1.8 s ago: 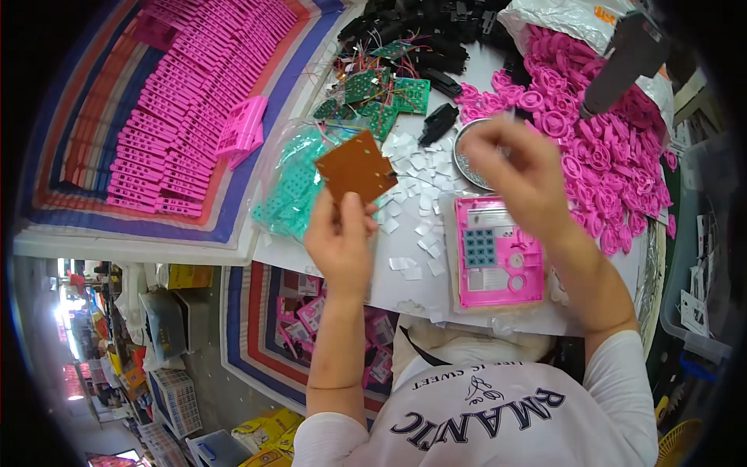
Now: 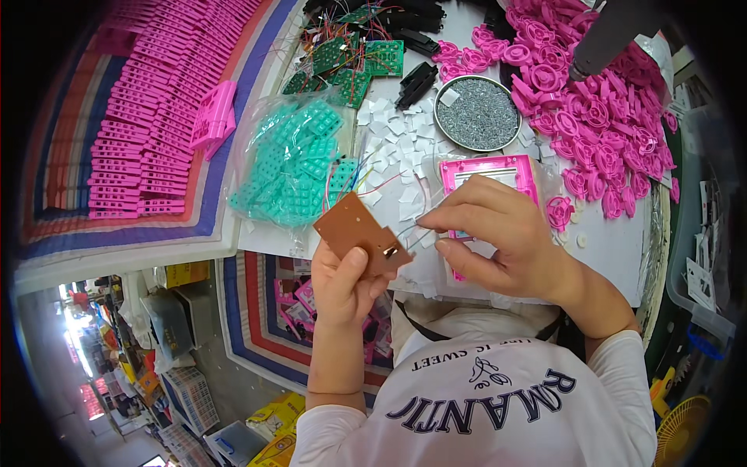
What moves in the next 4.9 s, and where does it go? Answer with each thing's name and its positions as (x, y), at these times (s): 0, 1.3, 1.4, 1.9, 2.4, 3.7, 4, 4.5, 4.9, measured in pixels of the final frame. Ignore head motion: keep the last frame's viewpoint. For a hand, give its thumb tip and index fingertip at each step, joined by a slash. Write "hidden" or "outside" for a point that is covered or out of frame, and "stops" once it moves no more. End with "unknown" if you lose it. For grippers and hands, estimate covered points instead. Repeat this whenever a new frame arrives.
brown circuit board with wires: (360, 235) (365, 231) (350, 230) (374, 308) (455, 319) (476, 213) (473, 211) (468, 215) (475, 205)
left hand: (348, 248)/(359, 217) (345, 247)/(357, 204) (332, 241)/(342, 205) (380, 300)/(382, 292) (446, 332)/(455, 313) (471, 293)/(465, 242) (470, 293)/(467, 242) (463, 122)/(457, 116) (456, 87)/(441, 91)
right hand: (441, 249)/(429, 225) (430, 234)/(418, 211) (433, 237)/(420, 216) (441, 308)/(416, 240) (526, 354)/(503, 292) (493, 186)/(488, 145) (482, 273)/(475, 220) (473, 277)/(470, 221) (554, 219)/(549, 164)

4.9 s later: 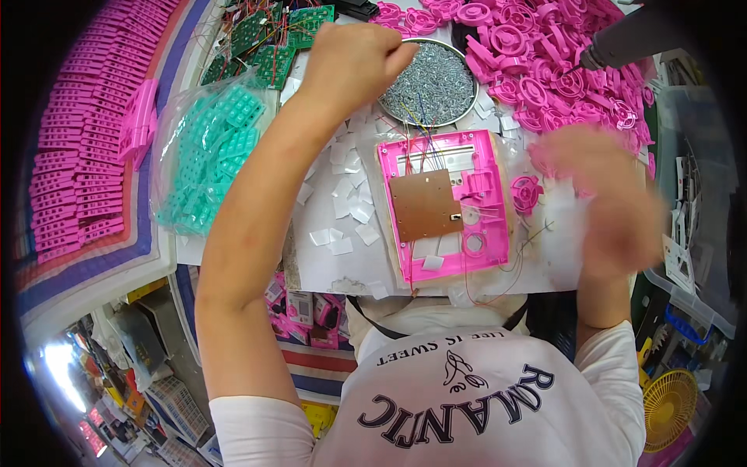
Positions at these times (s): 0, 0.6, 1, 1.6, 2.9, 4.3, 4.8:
gray electric screwdriver: (636, 37) (628, 191) (611, 220) (629, 212) (642, 237) (536, 131) (619, 249)
left hand: (407, 49)/(389, 55) (441, 219)/(435, 218) (445, 221)/(436, 221) (449, 225)/(437, 224) (445, 218)/(440, 217) (380, 159)/(372, 155) (428, 245)/(422, 241)
right hand: (536, 221)/(532, 150) (569, 144)/(518, 86) (535, 225)/(517, 140) (517, 220)/(518, 152) (541, 295)/(529, 189) (369, 189)/(382, 163) (493, 345)/(470, 229)

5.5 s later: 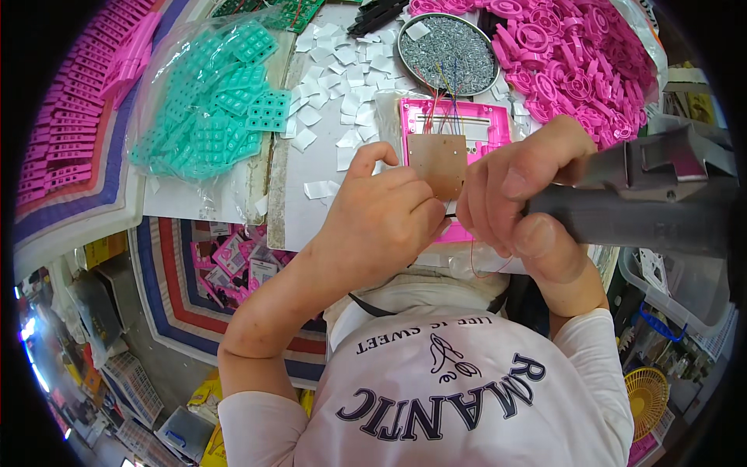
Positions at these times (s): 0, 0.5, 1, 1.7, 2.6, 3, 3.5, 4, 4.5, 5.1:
gray electric screwdriver: (630, 204) (600, 194) (668, 168) (627, 67) stops
left hand: (437, 220)/(429, 221) (418, 203)/(414, 197) (398, 116)/(404, 99) (408, 230)/(412, 215) (409, 217)/(411, 210) (417, 214)/(418, 205) (404, 213)/(412, 199) (411, 214)/(413, 209) (406, 214)/(411, 207) (405, 214)/(414, 206)
right hand: (546, 234)/(530, 160) (458, 197)/(482, 171) (642, 180)/(619, 111) (484, 167)/(486, 150) (435, 209)/(439, 196) (437, 205)/(442, 193) (435, 203)/(440, 190) (435, 198)/(437, 186) (434, 206)/(437, 193) (432, 208)/(434, 199)

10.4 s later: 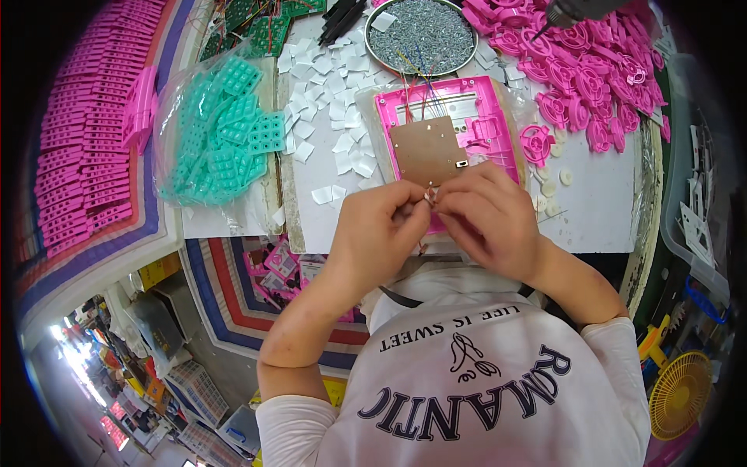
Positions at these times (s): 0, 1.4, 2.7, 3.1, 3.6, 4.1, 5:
left hand: (424, 206)/(426, 204) (352, 143)/(329, 114) (416, 165)/(422, 172) (394, 178)/(418, 178) (406, 207)/(421, 196) (393, 204)/(401, 191) (468, 189)/(485, 179)
right hand: (444, 217)/(444, 201) (461, 226)/(445, 208) (448, 243)/(420, 202) (460, 249)/(429, 201) (499, 241)/(484, 210) (460, 242)/(440, 215) (467, 283)/(457, 268)

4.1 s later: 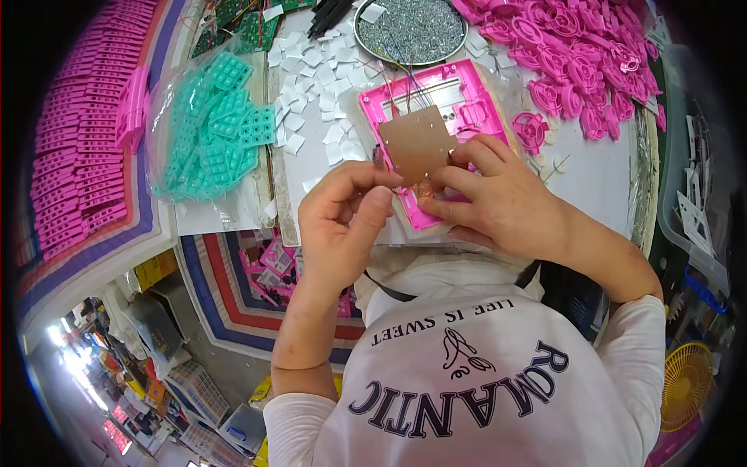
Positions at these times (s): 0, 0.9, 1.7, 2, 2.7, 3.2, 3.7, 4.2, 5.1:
pink plastic toy housing: (437, 142) (448, 132) (443, 142) stops
left hand: (384, 192)/(393, 179) (461, 177)/(478, 167) (449, 223)/(450, 214) (441, 223)/(437, 219) (458, 194)/(459, 186) (452, 224)/(460, 211) (447, 220)/(450, 217) (475, 242)/(492, 207) (394, 110)/(389, 99)
right hand: (454, 230)/(433, 204) (462, 272)/(451, 257) (515, 210)/(509, 200) (508, 218)/(507, 211) (513, 187)/(507, 169) (515, 215)/(512, 201) (512, 214)/(506, 200) (513, 215)/(505, 195) (426, 96)/(438, 87)

